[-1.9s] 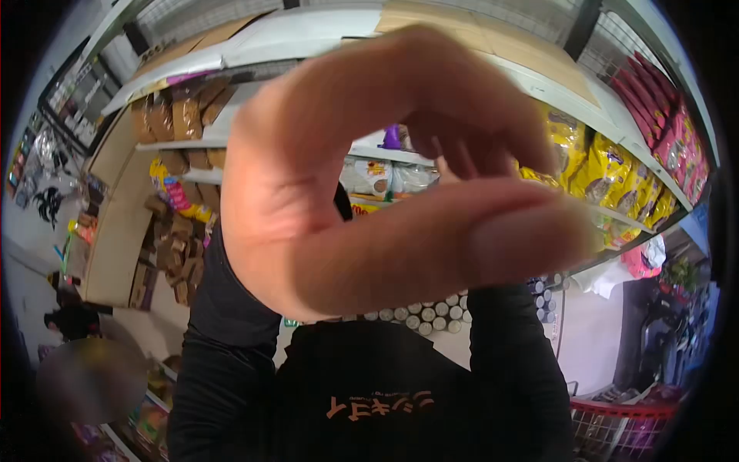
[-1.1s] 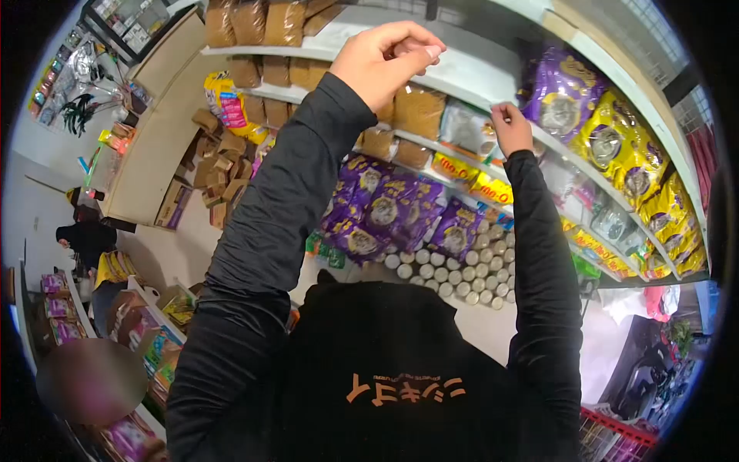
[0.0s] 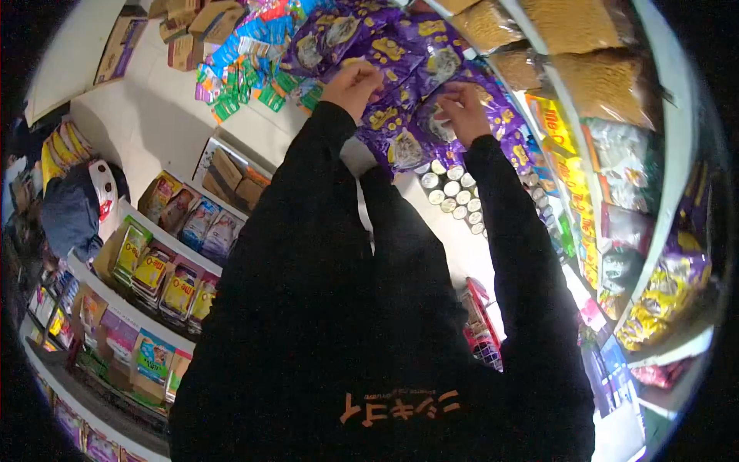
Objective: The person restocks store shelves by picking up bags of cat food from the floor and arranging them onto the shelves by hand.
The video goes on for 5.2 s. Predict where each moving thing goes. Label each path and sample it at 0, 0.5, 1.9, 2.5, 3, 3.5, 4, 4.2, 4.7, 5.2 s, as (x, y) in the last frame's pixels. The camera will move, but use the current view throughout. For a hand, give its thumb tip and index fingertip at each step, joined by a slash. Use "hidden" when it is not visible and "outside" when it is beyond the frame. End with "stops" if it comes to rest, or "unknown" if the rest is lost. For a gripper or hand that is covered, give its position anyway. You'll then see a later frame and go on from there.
purple cat food bag: (398, 133) (394, 136) (679, 322) (675, 259) (699, 235) (704, 209) (707, 199) (706, 194) stops
left hand: (377, 76)/(378, 79) (373, 127)/(363, 124) unknown
right hand: (442, 99)/(447, 88) (391, 117)/(406, 109) (623, 347)/(643, 311) (635, 313)/(645, 291) (685, 284)/(684, 267) (676, 235)/(686, 236) (681, 222)/(687, 228) (680, 222)/(684, 229) (679, 223)/(685, 218) (676, 219)/(672, 219)

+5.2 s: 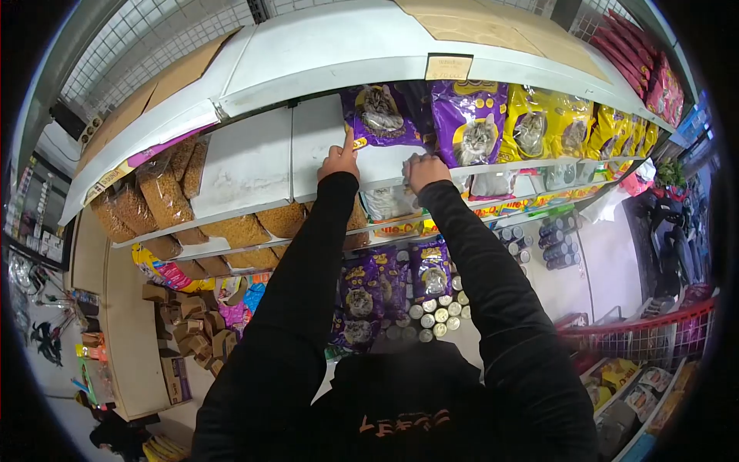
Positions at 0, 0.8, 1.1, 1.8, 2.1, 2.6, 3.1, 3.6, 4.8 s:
purple cat food bag: (381, 114) (379, 114) (386, 129) stops
purple cat food bag: (359, 291) (359, 291) (359, 291) (359, 291) (359, 291) (359, 290) (358, 289) (360, 304) (373, 201)
left hand: (355, 156)/(350, 130) (357, 156)/(345, 131) (331, 211)/(326, 200) (355, 354)/(354, 354) (364, 341)/(360, 336) (367, 312)/(354, 294) (360, 305)/(345, 298) (348, 312)/(357, 310) (356, 234)/(332, 204)
right hand: (407, 165)/(419, 161) (382, 191)/(411, 171) (384, 178)/(413, 167) (395, 334)/(397, 332) (388, 313)/(391, 312) (375, 307)/(386, 297) (370, 306)/(378, 302) (369, 324)/(371, 319) (429, 272)/(429, 244)

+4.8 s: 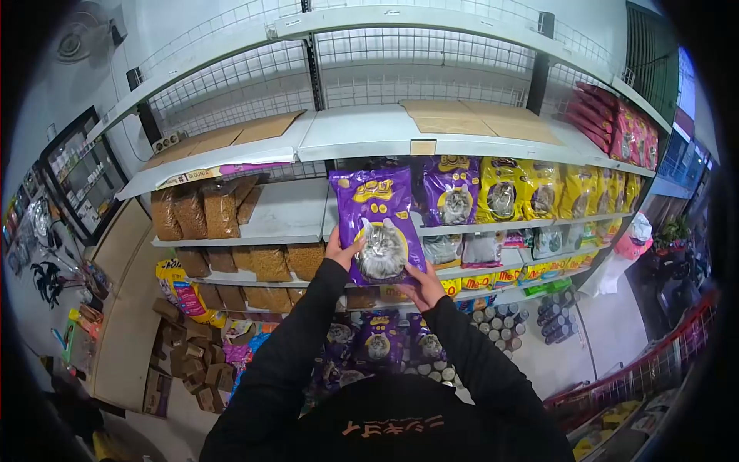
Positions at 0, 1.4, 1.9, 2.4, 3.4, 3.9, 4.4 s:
purple cat food bag: (376, 225) (381, 203) (394, 180) (392, 178) hidden hidden hidden
left hand: (363, 240)/(351, 222) (366, 211)/(358, 197) (367, 157)/(372, 156) (369, 166)/(367, 167) (399, 332)/(396, 333) (418, 368)/(415, 371) (421, 348)/(409, 348)
right hand: (408, 268)/(411, 256) (406, 235)/(412, 228) (403, 233)/(403, 222) (404, 233)/(409, 221) (434, 315)/(435, 314) (448, 355)/(447, 357) (450, 347)/(442, 344)

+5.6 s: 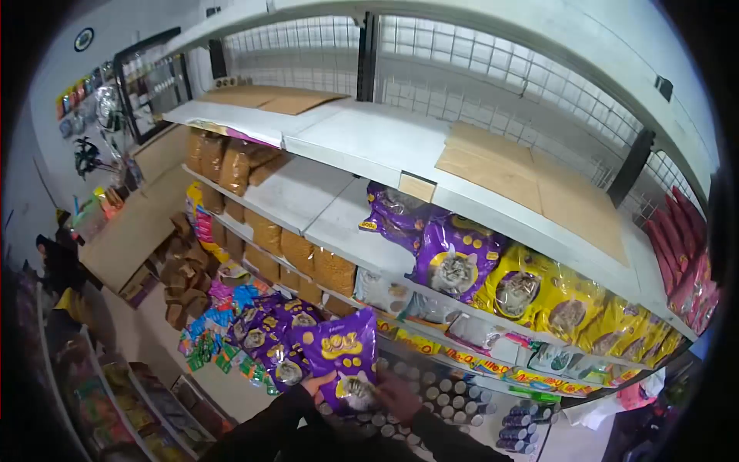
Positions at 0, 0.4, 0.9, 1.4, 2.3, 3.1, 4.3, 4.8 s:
purple cat food bag: (345, 364) (364, 339) (349, 273) (377, 208) (400, 203) (401, 197) hidden hidden
left hand: (335, 373)/(344, 372) (341, 343)/(350, 337) (324, 280)/(334, 265) (360, 192)/(366, 179) (384, 169)/(389, 171) (346, 251)/(350, 245) (322, 386)/(321, 386) (336, 358)/(326, 346)
right hand: (377, 393)/(380, 388) (386, 399)/(393, 373) (365, 325)/(378, 306) (399, 212)/(408, 209) (394, 237)/(409, 232) (381, 282)/(390, 277) (351, 377)/(350, 379) (341, 368)/(347, 364)

